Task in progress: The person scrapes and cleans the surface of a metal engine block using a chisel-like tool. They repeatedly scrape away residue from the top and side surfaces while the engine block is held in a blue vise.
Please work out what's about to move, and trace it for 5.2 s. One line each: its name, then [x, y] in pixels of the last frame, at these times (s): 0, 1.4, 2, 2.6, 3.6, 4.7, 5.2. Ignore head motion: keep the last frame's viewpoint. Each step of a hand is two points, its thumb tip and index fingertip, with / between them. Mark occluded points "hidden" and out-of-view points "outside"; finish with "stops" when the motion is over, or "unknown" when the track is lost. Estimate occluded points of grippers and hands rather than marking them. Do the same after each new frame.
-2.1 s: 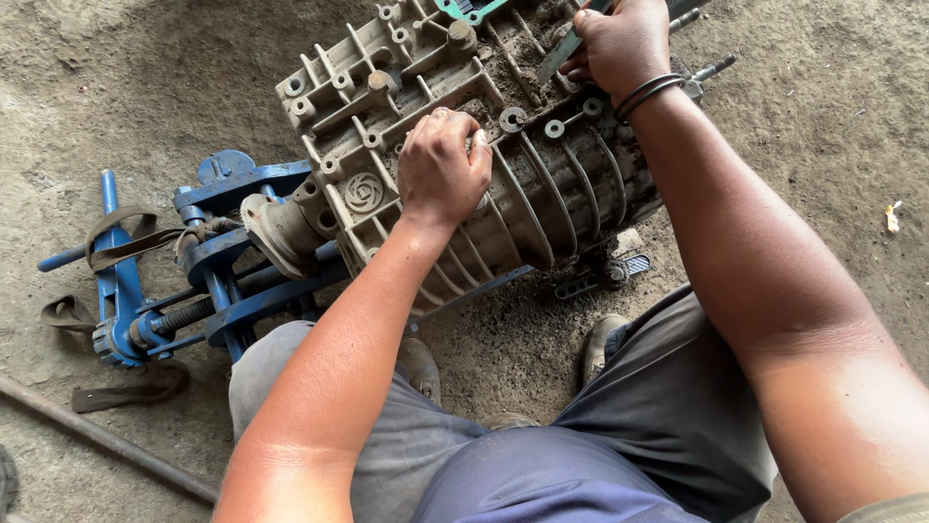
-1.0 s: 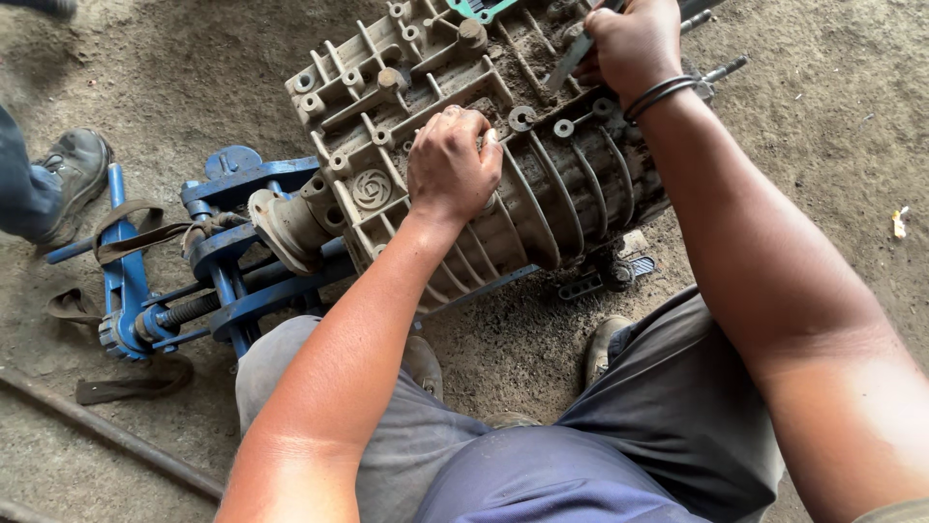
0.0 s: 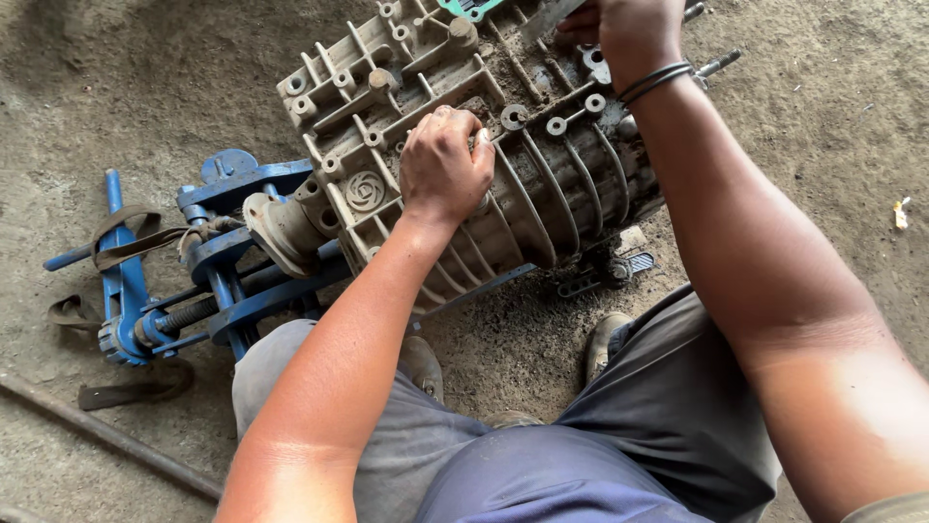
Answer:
flat metal scraper blade with yellow end: [553, 13] hidden [549, 19] [554, 7] [542, 3] outside [537, 11]

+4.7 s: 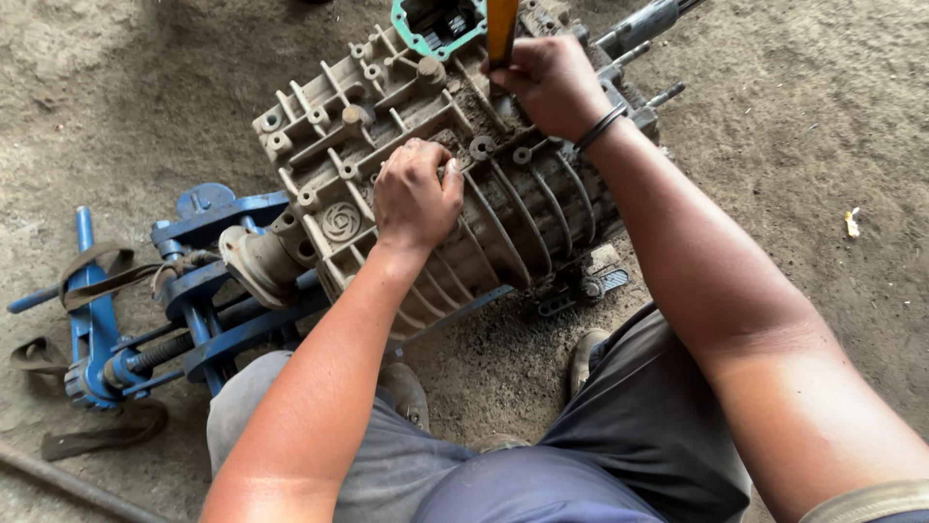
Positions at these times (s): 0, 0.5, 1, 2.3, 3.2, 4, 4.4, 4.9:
flat metal scraper blade with yellow end: [501, 41] [500, 51] [495, 51] [540, 65] [537, 65] [526, 65] [527, 53] [530, 70]
right hand: [493, 77]/[489, 70] [496, 81]/[492, 79] [489, 76]/[490, 77] [532, 64]/[531, 74] [530, 68]/[530, 78] [527, 60]/[526, 63] [533, 29]/[529, 44] [528, 67]/[523, 64]

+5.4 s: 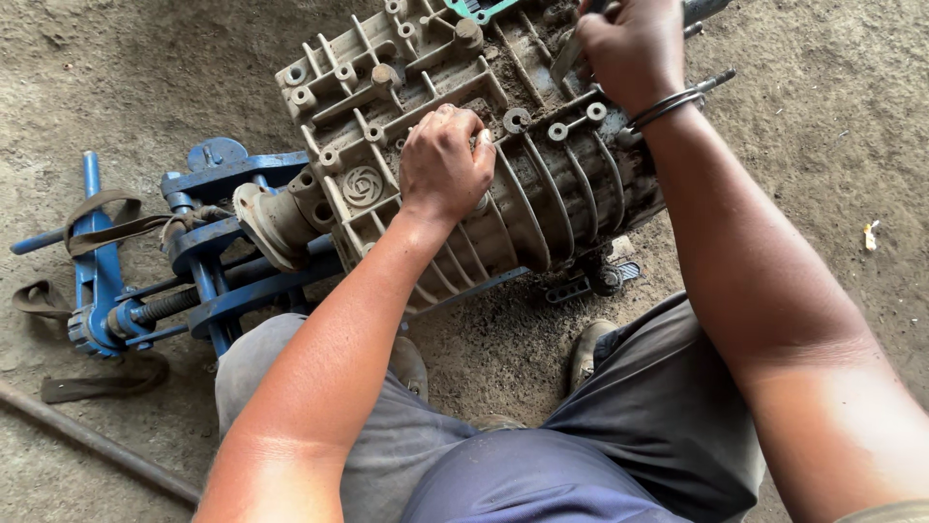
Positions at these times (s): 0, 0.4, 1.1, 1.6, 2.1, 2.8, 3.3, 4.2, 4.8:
flat metal scraper blade with yellow end: [581, 32] [578, 34] [581, 32] [582, 39] [580, 44] [579, 25] [554, 48] [549, 46] [539, 41]
right hand: [591, 21]/[585, 18] [587, 33]/[572, 35] [584, 42]/[571, 37] [581, 35]/[574, 41] [574, 38]/[569, 41] [566, 32]/[572, 37] [522, 56]/[542, 69] [521, 39]/[537, 49] [513, 65]/[536, 72]

